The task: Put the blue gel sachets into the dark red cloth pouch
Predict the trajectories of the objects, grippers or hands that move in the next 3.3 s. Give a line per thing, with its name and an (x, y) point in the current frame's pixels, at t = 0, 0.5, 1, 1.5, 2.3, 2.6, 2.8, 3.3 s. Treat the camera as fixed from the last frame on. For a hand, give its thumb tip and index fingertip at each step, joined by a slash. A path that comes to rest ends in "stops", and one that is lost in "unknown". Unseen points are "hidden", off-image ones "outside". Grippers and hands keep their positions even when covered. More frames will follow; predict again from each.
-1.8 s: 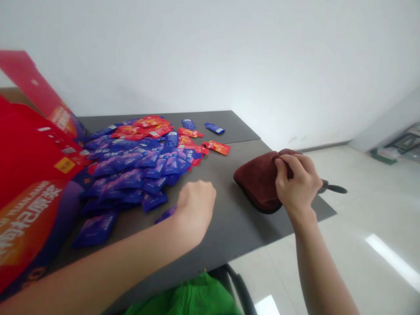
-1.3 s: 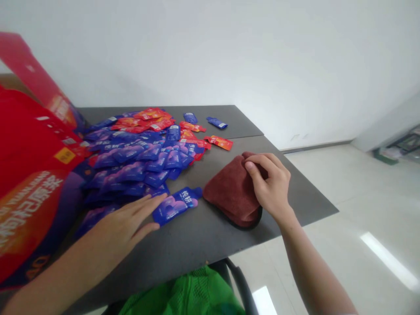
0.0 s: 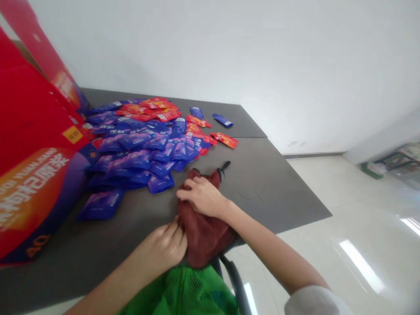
dark red cloth pouch: (205, 223) (202, 234) (210, 206) (214, 183) (209, 209) (215, 177) (244, 179) (247, 185)
blue gel sachet: (189, 203) (195, 215) (200, 226) (202, 220) (206, 218) (208, 217) (181, 169) hidden
left hand: (177, 236)/(184, 236) (183, 249)/(189, 255) (188, 245)/(199, 237) (193, 245)/(201, 232) (195, 244)/(202, 239) (198, 238)/(207, 229) (145, 195)/(169, 181) unknown
right hand: (186, 195)/(180, 194) (181, 204)/(174, 202) (198, 188)/(194, 174) (190, 187)/(196, 187) (185, 206)/(191, 204) (191, 184)/(196, 183) (246, 161)/(240, 162) (251, 167)/(245, 166)

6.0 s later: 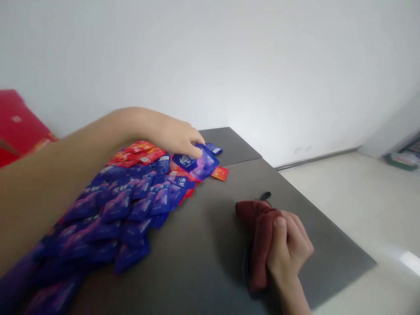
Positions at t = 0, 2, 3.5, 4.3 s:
dark red cloth pouch: (261, 241) outside (173, 251) (210, 237)
blue gel sachet: (196, 162) hidden outside (105, 209)
right hand: (278, 220)/(267, 219) outside/(168, 299) (160, 246)/(171, 239) (218, 215)/(222, 218)

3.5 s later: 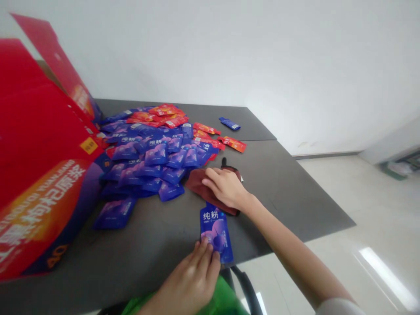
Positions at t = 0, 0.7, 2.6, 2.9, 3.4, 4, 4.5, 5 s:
dark red cloth pouch: (211, 188) (238, 184) (269, 171) (276, 179) (276, 178) (329, 187) (240, 182) (235, 212)
blue gel sachet: (215, 233) (177, 141) hidden hidden (165, 150) stops
blue gel sachet: (230, 124) (230, 124) (230, 125) (253, 109) (225, 201) (232, 207) (239, 227) (248, 249)
left hand: (211, 267)/(218, 253) (150, 157)/(162, 142) (246, 130)/(244, 127) (267, 97)/(261, 106) (213, 205)/(208, 200) (220, 226)/(227, 218) (234, 249)/(238, 247) (235, 248)/(237, 250)
right hand: (204, 181)/(207, 181) (248, 169)/(249, 173) (274, 172)/(271, 179) (292, 171)/(291, 173) (299, 165)/(295, 171) (366, 169)/(354, 172) (231, 173)/(231, 173) (226, 223)/(222, 224)

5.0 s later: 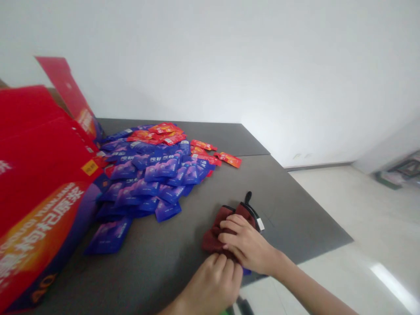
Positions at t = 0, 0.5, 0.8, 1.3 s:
dark red cloth pouch: (231, 231) (226, 234) (235, 191) (243, 199)
blue gel sachet: (246, 271) (226, 212) (230, 243) (226, 238)
left hand: (232, 271)/(234, 273) (230, 270)/(230, 271) (225, 269)/(230, 272) (222, 261)/(229, 261)
right hand: (222, 244)/(218, 245) (224, 245)/(225, 251) (227, 192)/(224, 193) (232, 198)/(230, 199)

